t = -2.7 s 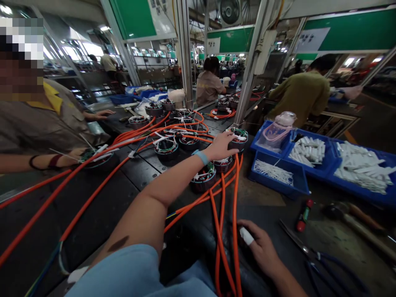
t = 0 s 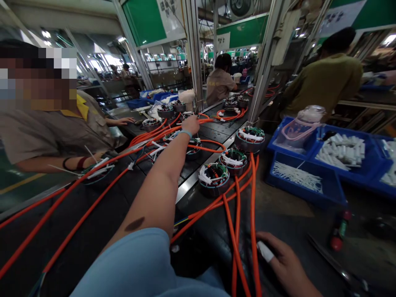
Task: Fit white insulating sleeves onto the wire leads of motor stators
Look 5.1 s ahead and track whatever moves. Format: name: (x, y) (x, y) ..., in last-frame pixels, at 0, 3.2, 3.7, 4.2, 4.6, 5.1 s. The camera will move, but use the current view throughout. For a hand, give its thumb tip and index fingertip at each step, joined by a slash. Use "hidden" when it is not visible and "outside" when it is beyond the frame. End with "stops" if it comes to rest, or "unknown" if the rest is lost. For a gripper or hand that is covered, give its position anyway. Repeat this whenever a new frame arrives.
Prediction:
motor stator with orange cable: hidden hidden (291, 226) (303, 260) (296, 255) (297, 250)

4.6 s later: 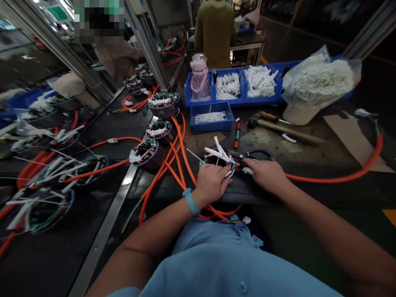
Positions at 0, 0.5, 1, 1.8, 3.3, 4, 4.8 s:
left hand: (232, 181)/(230, 169) (230, 178)/(233, 171) (229, 176)/(233, 170) (229, 175)/(232, 171) (228, 174)/(226, 170) (234, 181)/(240, 178) (230, 182)/(225, 172)
right hand: (250, 171)/(242, 166) (245, 175)/(242, 171) (315, 99)/(323, 89) (354, 72)/(348, 69) (241, 192)/(237, 191) (233, 183)/(238, 177) (217, 157)/(221, 162)

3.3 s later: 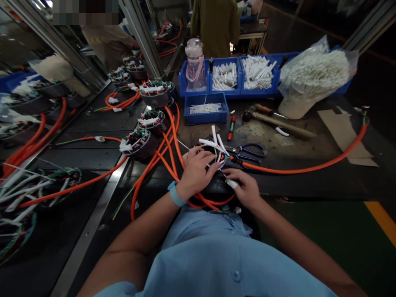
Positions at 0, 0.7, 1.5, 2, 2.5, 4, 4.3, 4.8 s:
motor stator with orange cable: (207, 163) (208, 160) (206, 158) (209, 158) (216, 157) (209, 161) stops
left hand: (218, 163)/(217, 160) (223, 171)/(229, 168) (220, 172)/(216, 163) (197, 171)/(206, 154) (236, 176)/(220, 164) (207, 173)/(210, 160) (206, 173)/(208, 155) (207, 176)/(213, 158)
right hand: (230, 182)/(226, 181) (222, 172)/(228, 167) (208, 147)/(212, 152) (287, 172)/(283, 166) (329, 133)/(323, 128) (224, 180)/(222, 182) (219, 182)/(211, 174) (221, 163)/(216, 163)

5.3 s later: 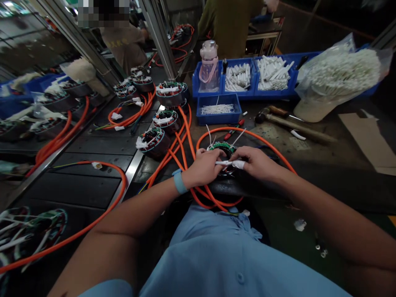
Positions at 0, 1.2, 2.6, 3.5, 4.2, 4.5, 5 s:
white insulating sleeve: hidden hidden hidden hidden (248, 166) (239, 162) (232, 164)
left hand: (224, 165)/(226, 158) (228, 177)/(219, 170) (225, 169)/(221, 169) (224, 166)/(222, 166) (230, 175)/(222, 166) (231, 179)/(221, 167) (225, 173)/(221, 168)
right hand: (240, 163)/(231, 163) (234, 162)/(231, 165) (228, 161)/(226, 165) (260, 90)/(257, 85) (259, 167)/(255, 165) (247, 160)/(242, 160) (233, 182)/(220, 174)

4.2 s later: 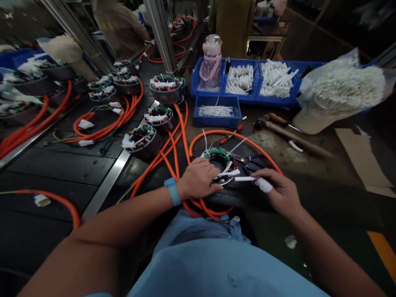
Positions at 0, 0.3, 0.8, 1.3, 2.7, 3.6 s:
white insulating sleeve: (245, 179) (235, 174) (228, 176) (224, 181) stops
left hand: (225, 187)/(217, 175) (225, 190)/(216, 176) (220, 183)/(215, 176) (221, 186)/(221, 176) (226, 191)/(225, 177) (225, 188)/(226, 176)
right hand: (257, 181)/(253, 178) (245, 173)/(239, 171) (227, 195)/(215, 185) (231, 185)/(227, 167) (243, 178)/(235, 178) (237, 169)/(229, 172)

